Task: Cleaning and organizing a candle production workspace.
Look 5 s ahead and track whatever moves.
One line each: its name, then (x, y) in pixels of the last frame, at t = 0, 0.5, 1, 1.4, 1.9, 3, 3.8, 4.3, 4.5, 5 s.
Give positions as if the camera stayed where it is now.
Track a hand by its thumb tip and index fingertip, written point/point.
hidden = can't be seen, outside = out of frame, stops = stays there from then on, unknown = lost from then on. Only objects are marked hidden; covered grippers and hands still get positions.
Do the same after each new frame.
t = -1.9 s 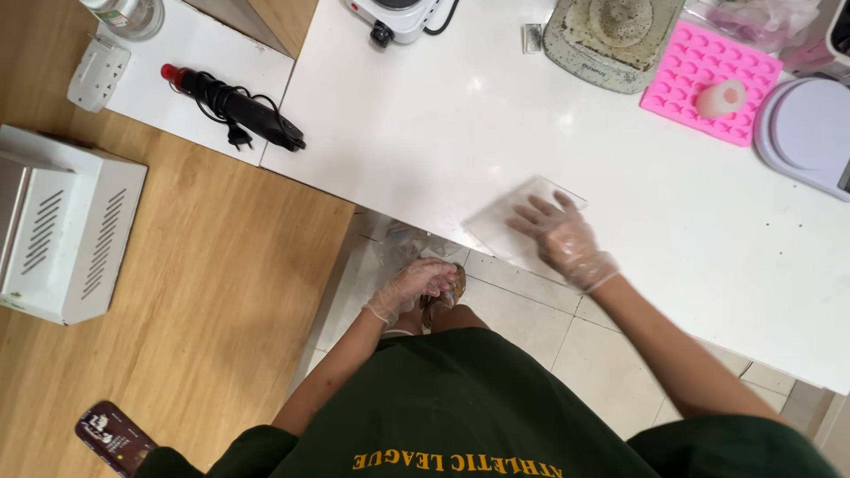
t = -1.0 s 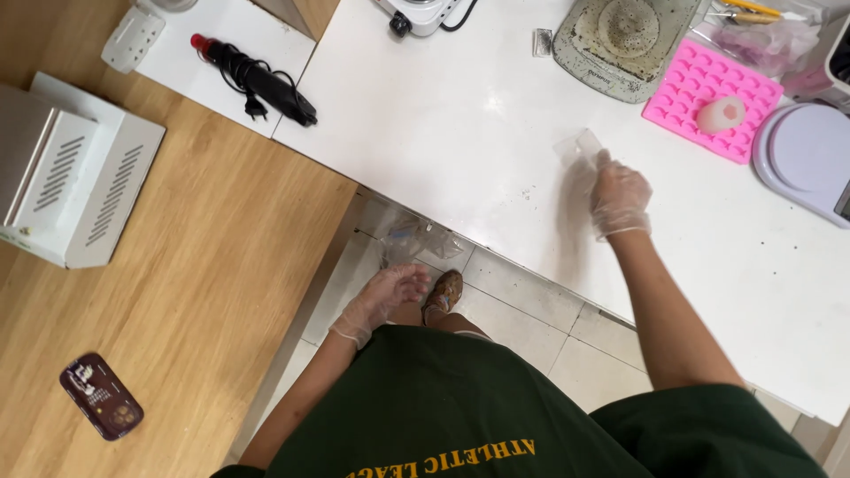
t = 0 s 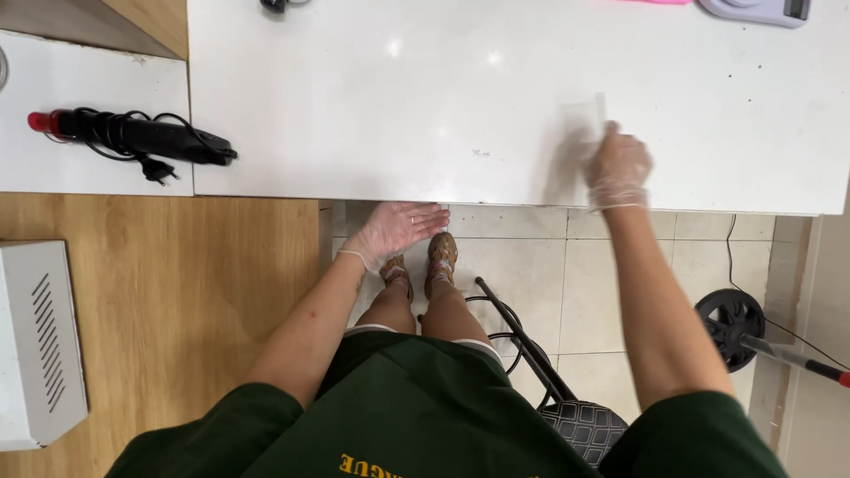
clear acrylic sheet: (594, 133) (424, 177) (463, 152) (410, 214) (522, 205) (789, 79) (709, 91) (707, 93) (711, 90) (703, 98)
left hand: (412, 204)/(439, 210) (411, 188)/(435, 199) (407, 186)/(435, 195) (421, 191)/(440, 193) (444, 218)/(473, 220) (711, 141)/(714, 121) (655, 115)/(645, 89) (654, 89)/(638, 61) (659, 81)/(646, 53) (650, 68)/(639, 42)
right hand: (604, 153)/(615, 146) (445, 194)/(445, 170) (479, 169)/(474, 150) (432, 234)/(420, 202) (528, 205)/(523, 187) (803, 81)/(784, 68) (725, 93)/(713, 81) (727, 93)/(712, 87) (728, 93)/(713, 86) (719, 99)/(706, 92)

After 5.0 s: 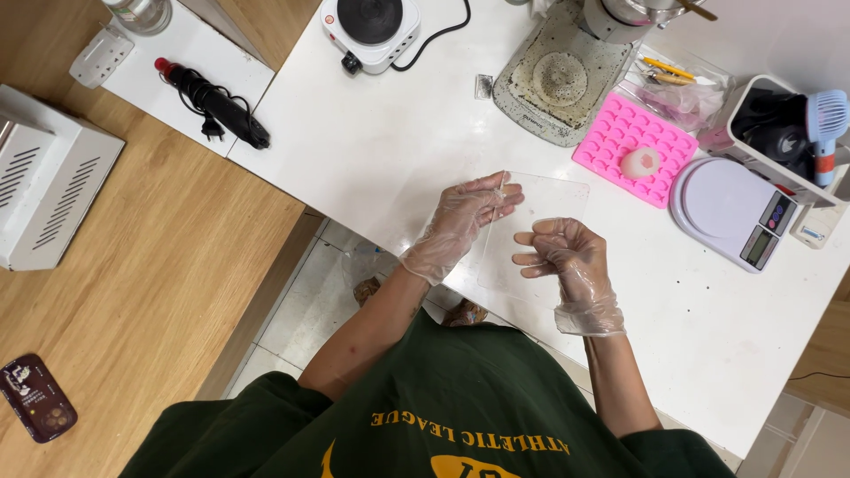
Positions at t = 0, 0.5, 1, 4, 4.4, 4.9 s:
clear acrylic sheet: (535, 234) (533, 238) (541, 245) hidden (491, 287) (473, 324)
left hand: (499, 193)/(508, 175) (497, 188)/(506, 177) (487, 169)/(497, 161) (366, 297)/(366, 295) (401, 326)/(404, 322) (448, 345)/(451, 334)

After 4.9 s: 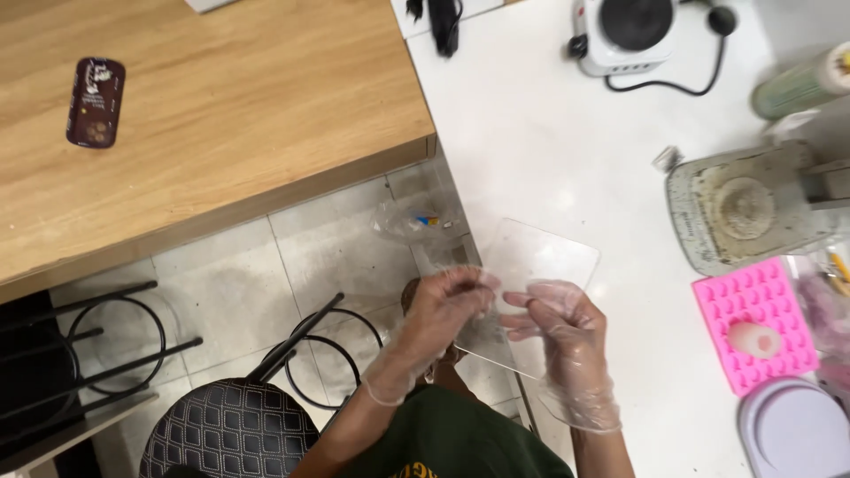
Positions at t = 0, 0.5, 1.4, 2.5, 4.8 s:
clear acrylic sheet: (526, 300) (508, 315) (487, 332) hidden (657, 473)
left hand: (488, 296)/(497, 290) (462, 259)/(473, 253) (428, 198)/(434, 192) (431, 216)/(420, 215) (415, 217)/(416, 220)
right hand: (540, 296)/(533, 284) (518, 317)/(511, 299) (503, 332)/(489, 316) (687, 278)/(690, 271) outside

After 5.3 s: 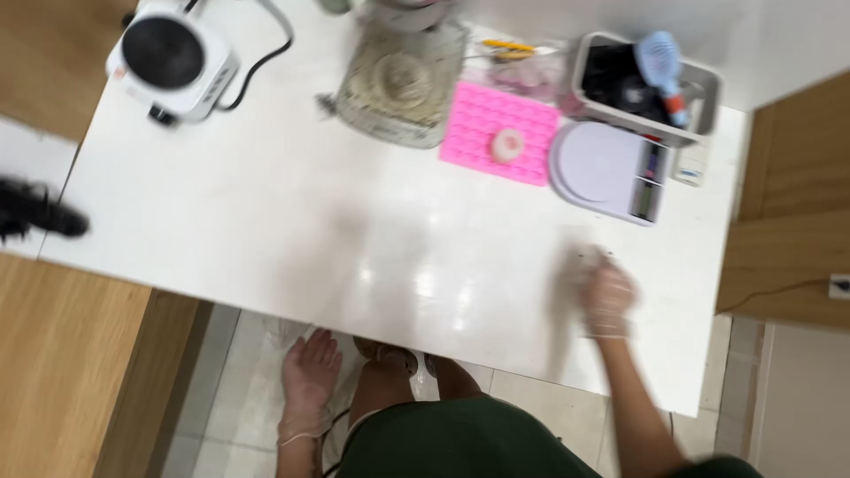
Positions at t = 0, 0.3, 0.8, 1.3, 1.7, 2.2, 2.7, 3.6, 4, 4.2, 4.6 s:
clear acrylic sheet: (584, 266) (513, 255) (695, 243) (481, 327) (627, 314) (320, 254) (525, 253) (660, 189) (649, 109) (666, 100) (666, 100)
small translucent white silicone mold: (507, 145) (507, 145) (507, 145) (507, 145) (507, 145) (507, 145) (507, 145) (507, 145) (507, 145) (497, 146) (479, 149)
blue and pink handheld fan: (661, 66) (661, 66) (661, 66) (661, 66) (661, 66) (661, 66) (661, 66) (639, 77) (643, 59) (630, 48) (630, 48)
left hand: (303, 335)/(324, 328) (319, 333)/(338, 324) (272, 369)/(290, 355) (307, 328)/(322, 323) (289, 315)/(305, 315) (183, 342)/(201, 339) (281, 285)/(305, 280) (676, 66)/(687, 57) (693, 63)/(702, 49) (630, 83)/(633, 46) (549, 137)/(532, 103)
right hand: (593, 270)/(601, 255) (554, 271)/(547, 253) (732, 259)/(731, 245) (528, 352)/(525, 332) (649, 327)/(644, 334) (333, 282)/(334, 273) (563, 275)/(543, 261) (721, 186)/(699, 180) (706, 119)/(679, 122) (684, 145)/(666, 139) (645, 180)/(631, 173)

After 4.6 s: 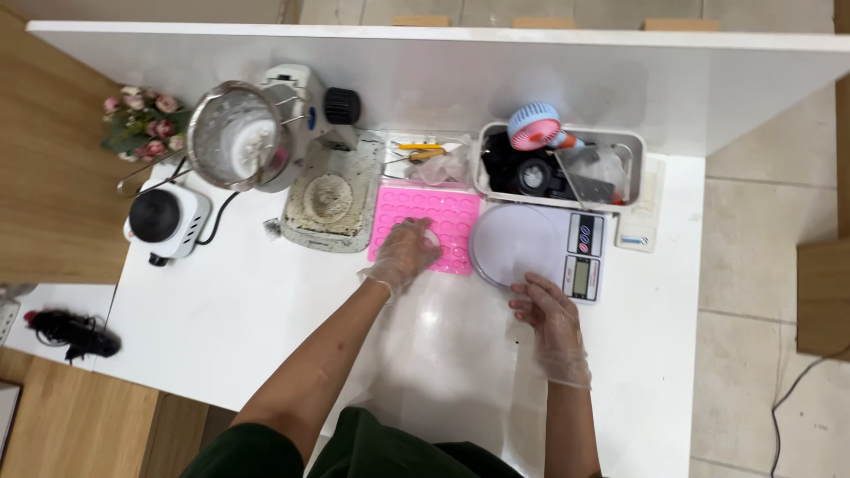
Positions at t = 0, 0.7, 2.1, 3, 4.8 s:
small translucent white silicone mold: (428, 240) (272, 398) outside outside hidden
left hand: (438, 248)/(425, 215) (218, 420)/(235, 411) unknown
right hand: (533, 287)/(527, 276) (255, 439)/(240, 379) outside (147, 457)/(151, 448) (285, 243)/(292, 243)

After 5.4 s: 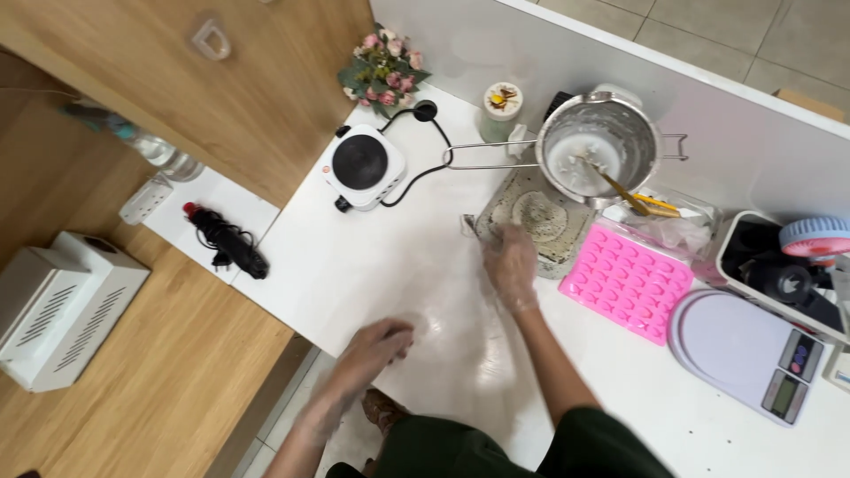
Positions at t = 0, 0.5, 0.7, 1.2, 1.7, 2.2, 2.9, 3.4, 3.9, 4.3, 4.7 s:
small silver metal piece: (469, 224) (468, 216) (477, 211) (467, 217) (431, 281) (341, 391) hidden hidden hidden hidden hidden
white paper tissue: hidden hidden hidden hidden (457, 281) (382, 371) (334, 409) (285, 434) (289, 424) (350, 459) outside
left hand: (407, 332)/(411, 330) (486, 225)/(471, 218) (488, 213)/(472, 207) (469, 222)/(466, 222) (444, 281)/(444, 286) (363, 426)/(370, 341) (302, 381)/(321, 377) (276, 405)/(287, 392) (277, 356)/(291, 343) outside/(340, 398) outside
right hand: (487, 246)/(493, 234) (523, 271)/(517, 258) (514, 272)/(518, 258) (509, 267)/(516, 262) (488, 283)/(484, 259) (399, 388)/(411, 335) (366, 464)/(407, 409) (274, 472)/(254, 460) (271, 474)/(341, 409) outside/(443, 416) outside

